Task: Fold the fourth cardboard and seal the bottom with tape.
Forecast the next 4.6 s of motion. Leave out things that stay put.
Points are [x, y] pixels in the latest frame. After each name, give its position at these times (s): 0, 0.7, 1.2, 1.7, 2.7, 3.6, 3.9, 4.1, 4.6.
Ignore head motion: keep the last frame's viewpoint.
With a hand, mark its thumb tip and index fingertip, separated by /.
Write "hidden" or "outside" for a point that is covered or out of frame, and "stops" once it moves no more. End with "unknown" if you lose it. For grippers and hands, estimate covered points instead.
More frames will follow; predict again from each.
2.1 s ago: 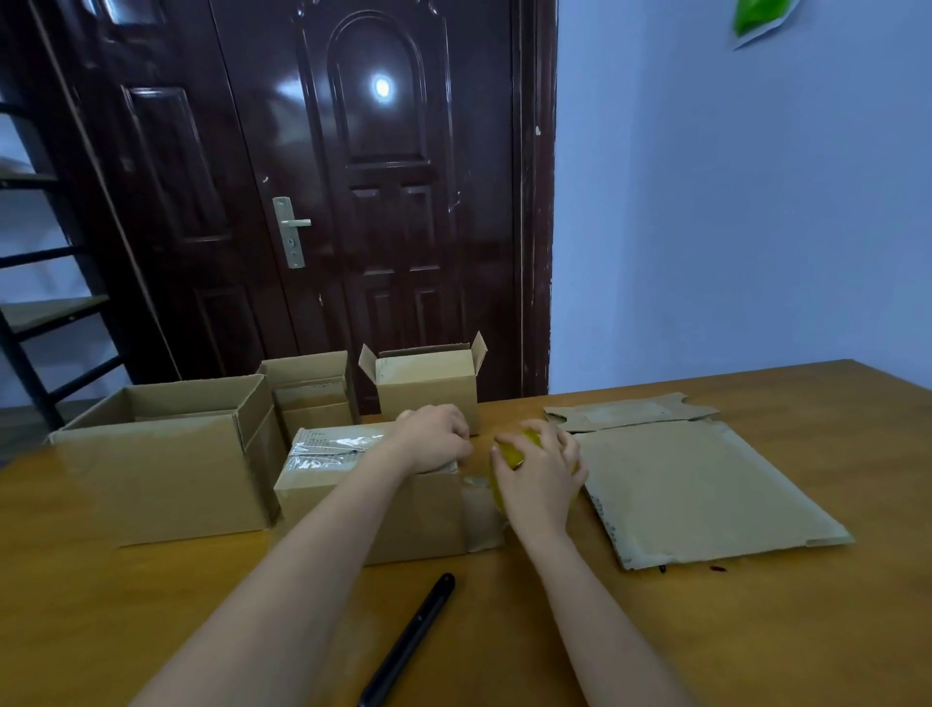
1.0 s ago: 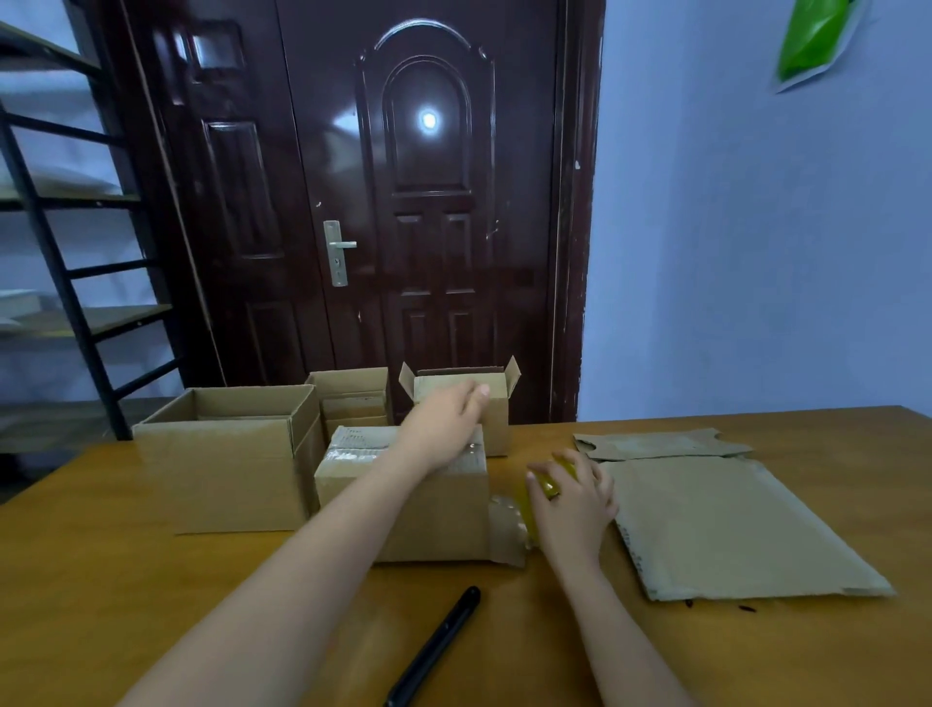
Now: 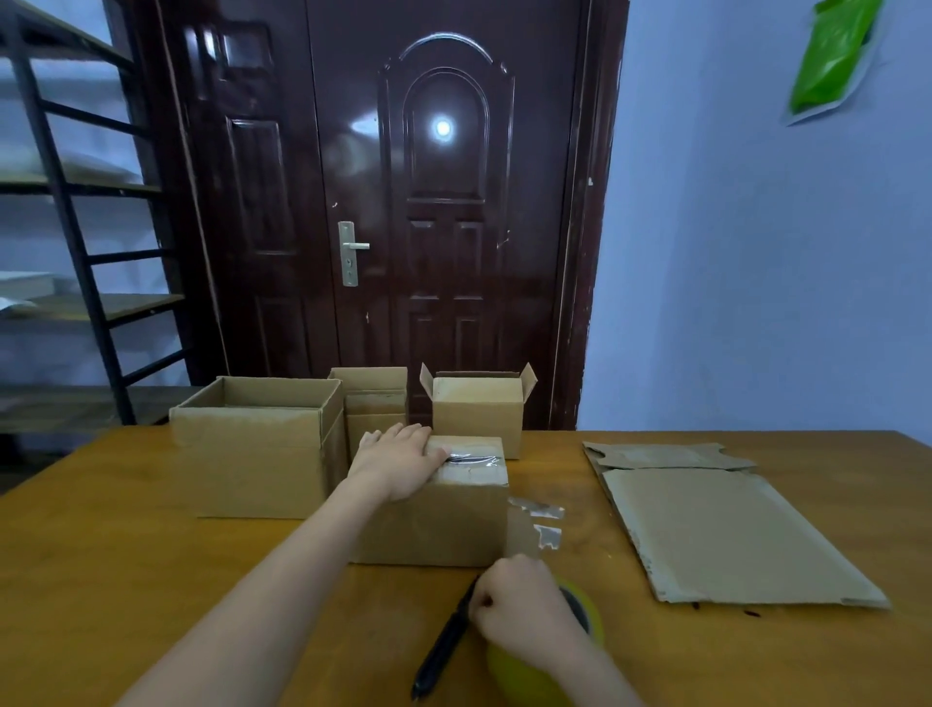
plain small cardboard box: [431, 504] [425, 509] [421, 500] [420, 502] [455, 494] [509, 402] [514, 348] [489, 366] [452, 459]
left hand: [444, 441]/[428, 421] [445, 444]/[427, 424] [393, 401]/[404, 394] [427, 442]/[417, 421] [393, 408]/[392, 414] [419, 349]/[436, 342] [424, 380]/[414, 297] [418, 421]/[393, 319] [394, 489]/[372, 426]
right hand: [481, 593]/[476, 611] [447, 599]/[470, 615] [515, 434]/[513, 465] [446, 446]/[473, 423] [507, 421]/[503, 434] [575, 343]/[558, 348] [562, 332]/[563, 308] [545, 382]/[560, 326] [509, 475]/[541, 427]

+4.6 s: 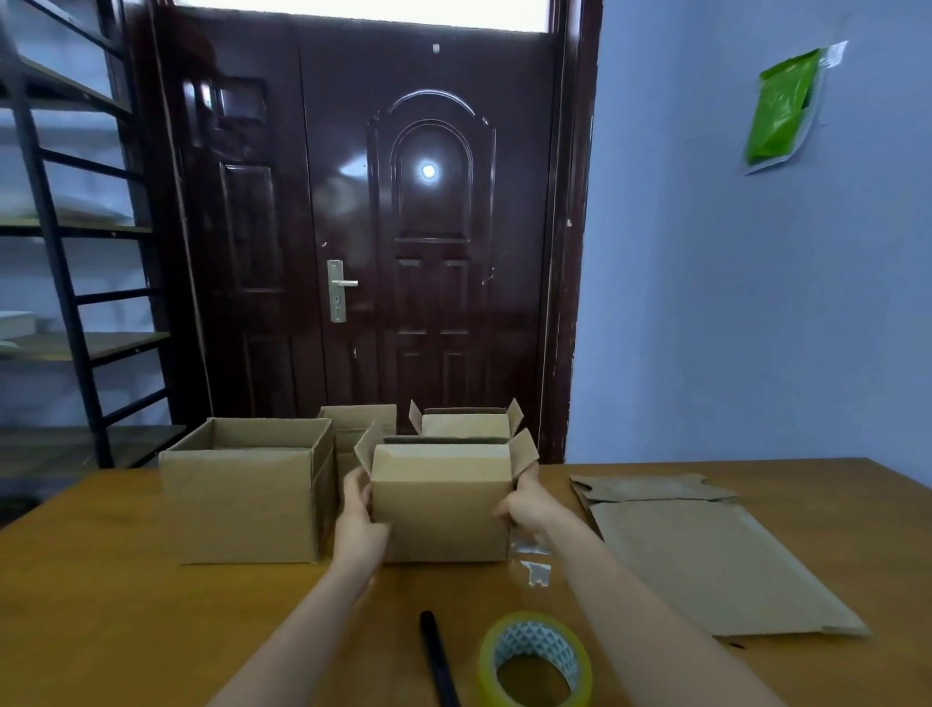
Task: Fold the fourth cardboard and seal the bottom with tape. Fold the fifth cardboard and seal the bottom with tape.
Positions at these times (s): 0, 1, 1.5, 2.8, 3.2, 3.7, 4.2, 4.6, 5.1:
cardboard box with shipping label: [706, 554] [706, 554] [706, 554] [738, 484] [780, 435] [713, 421] [684, 431] [607, 469] [638, 506]
left hand: [383, 529]/[362, 465] [424, 503]/[423, 491] [596, 535]/[593, 499] [685, 428]/[679, 418] [705, 373]/[721, 368] [700, 345]/[692, 356] [502, 311]/[511, 318] [503, 375]/[488, 348] [589, 451]/[563, 409]
right hand: [496, 512]/[527, 463] [537, 491]/[531, 475] [708, 524]/[696, 512] [759, 466]/[785, 396] [712, 502]/[795, 378] [720, 468]/[776, 358] [754, 408]/[755, 341] [672, 426]/[652, 387] [693, 478]/[684, 440]

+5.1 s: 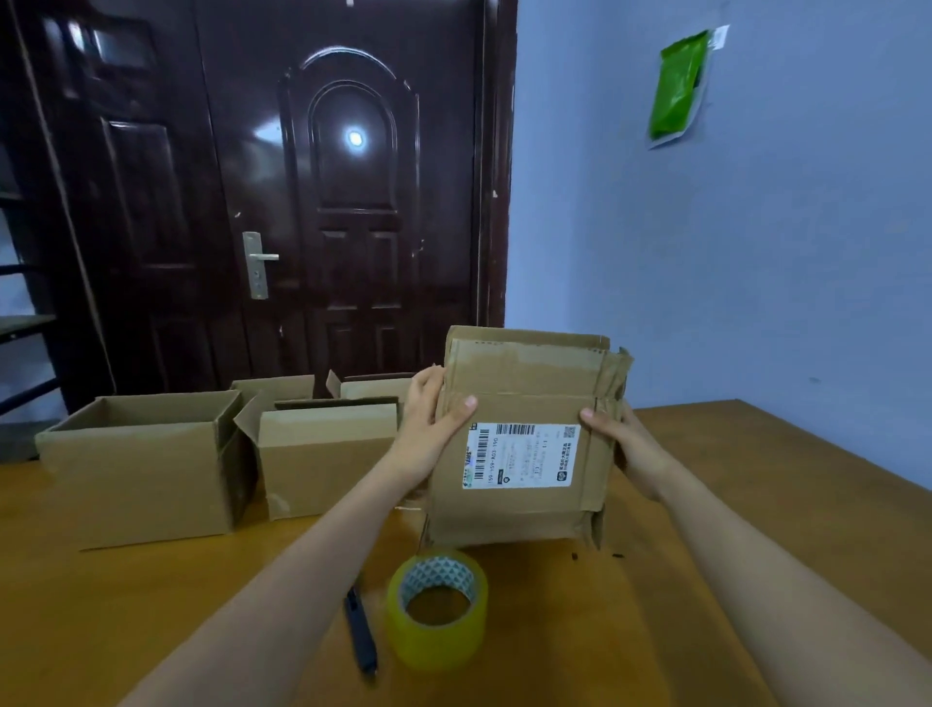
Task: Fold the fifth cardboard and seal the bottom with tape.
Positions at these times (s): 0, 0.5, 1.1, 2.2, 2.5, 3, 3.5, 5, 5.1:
cardboard box with shipping label: [521, 440] [556, 451] [548, 454] [572, 487] [555, 484] [549, 483] [546, 478] stops
left hand: [479, 396]/[464, 363] [514, 411]/[500, 380] [496, 398]/[475, 370] [537, 433]/[531, 419] [519, 425]/[519, 428] [516, 429]/[518, 431] [522, 426]/[515, 387] [392, 589]/[390, 588] [395, 590]/[386, 587]
right hand: [573, 415]/[573, 386] [597, 422]/[607, 390] [612, 392]/[634, 354] [629, 424]/[627, 424] [608, 420]/[610, 432] [599, 428]/[591, 430] [604, 404]/[601, 389] [433, 608]/[454, 595] [438, 612]/[462, 599]

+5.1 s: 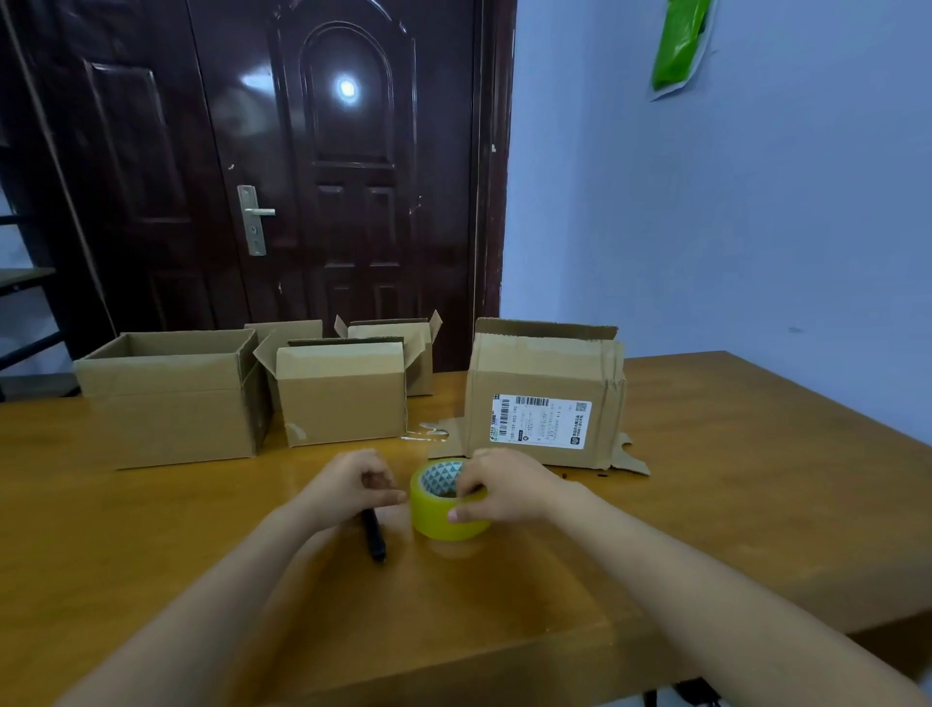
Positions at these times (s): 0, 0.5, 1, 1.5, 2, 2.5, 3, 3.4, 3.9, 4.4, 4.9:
yellowish packing tape roll: [449, 500] [453, 490] [459, 434] [505, 313] [638, 281] [684, 305] [681, 284] [694, 318] [714, 314] [718, 327] [746, 346]
left hand: [404, 497]/[397, 495] [406, 471]/[404, 471] [417, 403]/[418, 398] [443, 286]/[437, 275] [496, 228]/[486, 203] [478, 218]/[469, 189] [474, 252]/[479, 251] [481, 240]/[481, 240] [479, 278]/[483, 284] [479, 276]/[485, 279] [472, 293]/[480, 297]
right hand: [444, 510]/[464, 503] [462, 461]/[483, 464] [474, 400]/[455, 399] [531, 312]/[520, 304] [601, 281]/[631, 268] [635, 274]/[672, 286] [676, 230]/[698, 262] [659, 281]/[693, 295] [670, 267]/[727, 277] [693, 293]/[721, 307] [712, 304]/[748, 317]

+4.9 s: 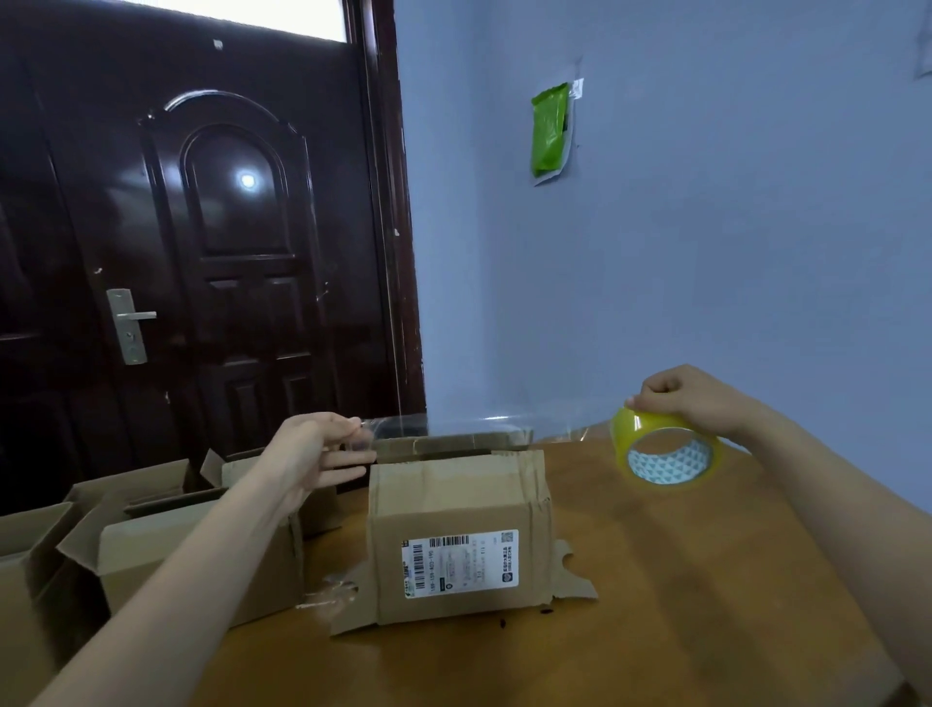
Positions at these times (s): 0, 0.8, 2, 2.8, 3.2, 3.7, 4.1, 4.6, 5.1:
cardboard box with shipping label: [460, 536] [460, 539] [461, 540] [462, 541] [472, 541] [484, 537] stops
yellowish packing tape roll: [666, 445] [662, 436] [613, 472] [593, 506] [596, 510] [613, 514] [612, 515] [607, 519] [602, 524]
left hand: [358, 424]/[369, 426] [381, 434]/[384, 450] [357, 468]/[369, 459] [353, 471]/[379, 474] [361, 478]/[386, 474] [373, 481]/[375, 478] [365, 463]/[378, 473] [365, 477]/[379, 482] [388, 506]/[401, 523]
right hand: [623, 401]/[660, 413] [626, 390]/[665, 402] [570, 432]/[601, 441] [555, 469]/[592, 468] [553, 477]/[590, 477] [567, 478]/[604, 482] [566, 478]/[603, 479] [561, 479]/[599, 484] [560, 486]/[586, 487]

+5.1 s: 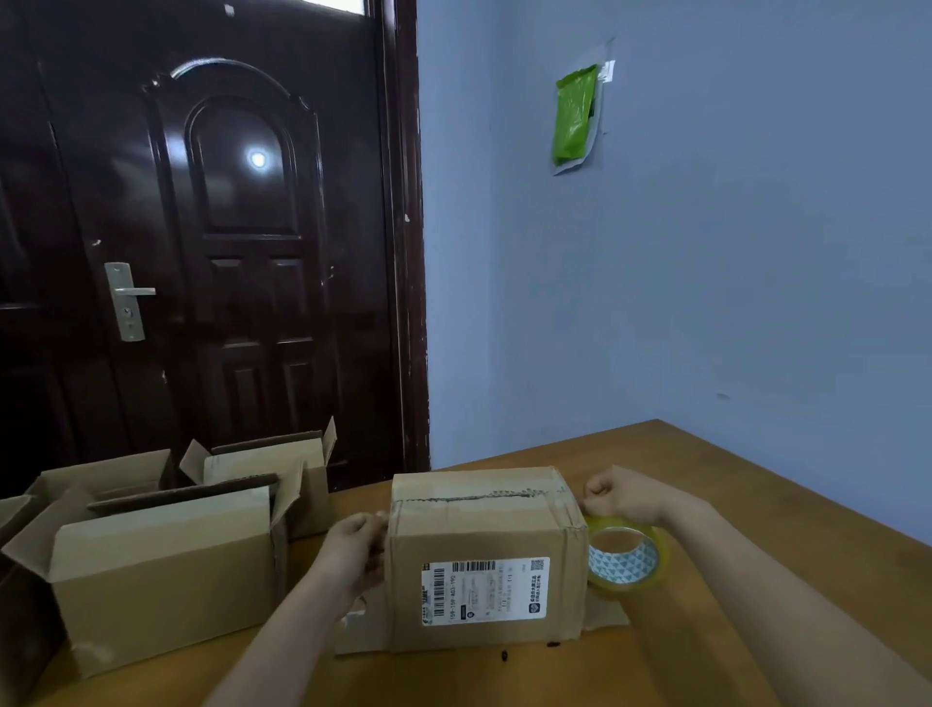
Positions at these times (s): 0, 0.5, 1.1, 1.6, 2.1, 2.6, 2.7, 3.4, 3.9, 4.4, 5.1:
cardboard box with shipping label: [484, 560] [482, 563] [473, 566] [470, 567] [445, 586] [437, 589] [440, 590] [446, 583] [438, 591] [433, 594] [434, 597]
yellowish packing tape roll: [623, 552] [624, 548] [612, 552] [612, 555] [599, 573] [588, 580] [588, 582] [586, 601] stops
black utility knife: hidden hidden hidden hidden hidden hidden hidden outside outside outside [620, 573]
left hand: [383, 516]/[397, 535] [367, 536]/[367, 539] [458, 496]/[454, 462] [513, 520]/[510, 479] [515, 497]/[511, 476] [523, 519]/[541, 490] [523, 519]/[543, 490] [417, 492]/[424, 495] [362, 541]/[384, 525] [357, 542]/[381, 521] [473, 504]/[410, 514]
right hand: [574, 503]/[605, 507] [572, 512]/[601, 507] [565, 513]/[590, 508] [559, 515]/[589, 506] [548, 530]/[574, 525] [528, 531]/[551, 535] [528, 530]/[552, 535] [550, 486]/[548, 502] [317, 620]/[360, 665] outside [597, 552]/[582, 535]

